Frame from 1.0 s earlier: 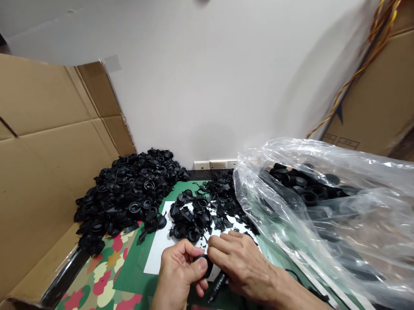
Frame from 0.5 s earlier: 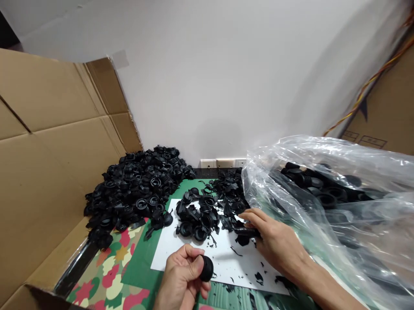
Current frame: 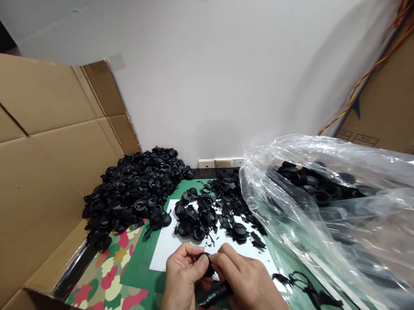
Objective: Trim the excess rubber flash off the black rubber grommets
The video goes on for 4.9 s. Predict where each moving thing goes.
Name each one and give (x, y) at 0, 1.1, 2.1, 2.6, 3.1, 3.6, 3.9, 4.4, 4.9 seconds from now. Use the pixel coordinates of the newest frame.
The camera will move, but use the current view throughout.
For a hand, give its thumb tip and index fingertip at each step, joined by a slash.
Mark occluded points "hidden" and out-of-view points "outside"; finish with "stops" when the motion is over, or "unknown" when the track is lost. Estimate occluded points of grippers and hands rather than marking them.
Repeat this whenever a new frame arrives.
black-handled trimming snips: (215, 296) (238, 261) (241, 220) (241, 206) (239, 230) (257, 248) stops
black rubber grommet: (206, 264) (210, 252) (222, 189) (227, 166) stops
black rubber grommet: hidden hidden hidden hidden (223, 224) (222, 246) (225, 250) (227, 246) (223, 247)
left hand: (210, 254)/(202, 254) (210, 243)/(203, 240) unknown
right hand: (217, 272)/(210, 276) (216, 259)/(222, 271) unknown

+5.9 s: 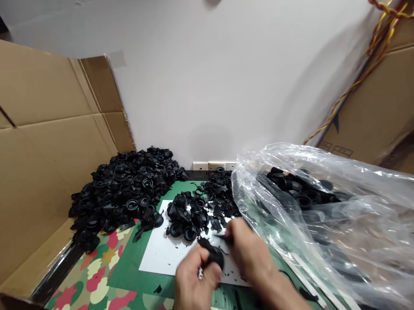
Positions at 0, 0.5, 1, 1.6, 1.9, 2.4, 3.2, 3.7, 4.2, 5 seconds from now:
black-handled trimming snips: (228, 239) (245, 248) (231, 251) (219, 237) (209, 229) (237, 219) (234, 242) (223, 244) (237, 218) (210, 266)
black rubber grommet: (215, 257) (205, 248) (211, 251) (211, 252) (203, 248) (211, 244) (210, 240) (209, 245) (197, 236) (203, 241)
left hand: (223, 263)/(218, 276) (206, 243)/(206, 253) (220, 255)/(220, 266) (205, 257)/(216, 267) (200, 254)/(207, 263) (214, 248)/(214, 252) (212, 236)/(204, 231) (215, 239)/(207, 235) (195, 231)/(192, 226) (208, 238)/(202, 233)
right hand: (232, 235)/(234, 238) (227, 241)/(225, 247) (224, 248)/(226, 259) (217, 239)/(220, 248) (209, 231)/(210, 238) (229, 219)/(233, 227) (219, 235)/(221, 246) (216, 237)/(219, 244) (231, 216)/(227, 217) (221, 240)/(214, 252)

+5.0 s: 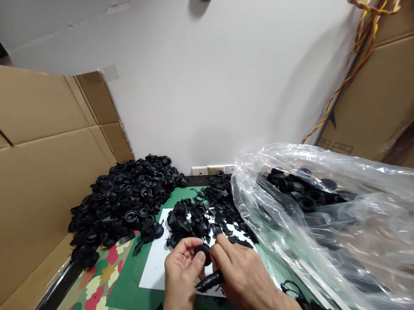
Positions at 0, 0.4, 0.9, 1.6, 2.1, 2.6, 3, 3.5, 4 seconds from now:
black-handled trimming snips: (211, 282) (248, 245) (238, 271) (242, 274) (240, 268) (244, 266) (251, 261) (274, 269) (274, 274)
black rubber grommet: (202, 254) (198, 256) (193, 257) (201, 265) (209, 268) (209, 266) (207, 269) (211, 276) (215, 278)
left hand: (207, 251)/(202, 245) (195, 249)/(193, 243) (186, 248)/(199, 250) (198, 267)/(202, 252) (219, 280)/(208, 257) (214, 270)/(205, 255) (210, 274)/(208, 265) (213, 278)/(212, 273) (217, 281)/(216, 277)
right hand: (222, 252)/(215, 265) (232, 235)/(239, 253) (216, 261)/(213, 269) (220, 263)/(219, 276) (215, 263)/(220, 280) (219, 263)/(223, 279) (232, 255)/(229, 264) (257, 270)/(248, 271) (242, 271)/(244, 268)

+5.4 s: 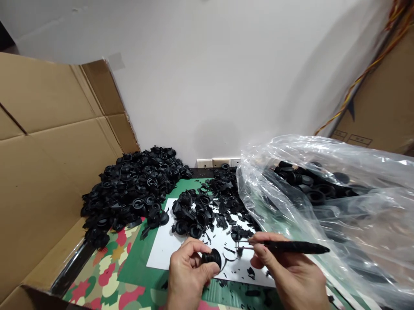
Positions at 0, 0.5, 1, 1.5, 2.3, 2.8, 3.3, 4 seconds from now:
black-handled trimming snips: (285, 247) (272, 247) (270, 252) (229, 246) (233, 244) (234, 240) (230, 252) (233, 249)
black rubber grommet: (212, 260) (213, 257) (210, 256) (211, 256) (211, 255) (211, 252) (208, 251) (207, 254)
left hand: (215, 264)/(211, 253) (217, 268)/(212, 253) (215, 264)/(208, 250) (219, 264)/(209, 249) (217, 259)/(208, 247) (214, 261)/(210, 244) (205, 242)/(208, 262) (218, 267)/(216, 244)
right hand: (254, 241)/(254, 238) (252, 241)/(248, 244) (251, 247)/(242, 248) (218, 254)/(218, 270) (217, 248)/(217, 267) (221, 242)/(222, 266) (213, 253)/(211, 266) (215, 254)/(215, 270)

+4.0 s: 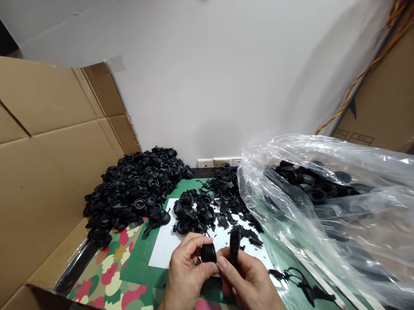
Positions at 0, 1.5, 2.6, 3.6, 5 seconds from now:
black-handled trimming snips: (234, 248) (237, 245) (235, 245) (240, 239) (228, 244)
black rubber grommet: (208, 253) (213, 256) (206, 253) (199, 246) (210, 257)
left hand: (219, 266)/(217, 243) (216, 268)/(215, 244) (214, 262)/(210, 240) (197, 247)/(206, 243) (219, 264)/(218, 243)
right hand: (216, 253)/(216, 269) (220, 247)/(225, 271) (222, 243)/(219, 263) (225, 239)/(221, 267) (218, 250)/(218, 256)

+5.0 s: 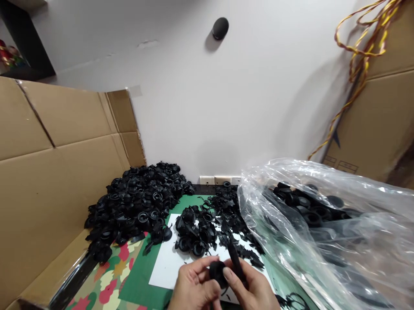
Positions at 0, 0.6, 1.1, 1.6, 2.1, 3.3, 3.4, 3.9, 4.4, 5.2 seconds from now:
black-handled trimming snips: (235, 260) (361, 194) (282, 226) (223, 247) (219, 252) (222, 265) (213, 272) (225, 289) (243, 231) (235, 247)
black rubber grommet: (218, 274) (331, 198) hidden hidden hidden hidden hidden hidden hidden hidden
black rubber grommet with flash: hidden hidden (189, 236) (203, 244) (207, 248) (210, 248) (211, 250) (208, 253) (192, 251) (205, 260)
right hand: (227, 264)/(225, 273) (339, 191)/(335, 194) (268, 226)/(262, 222) (215, 246)/(215, 254) (224, 256)/(220, 261) (225, 263)/(218, 264) (227, 262)/(219, 264) (224, 273)/(222, 276) (231, 229)/(240, 243) (223, 250)/(212, 238)

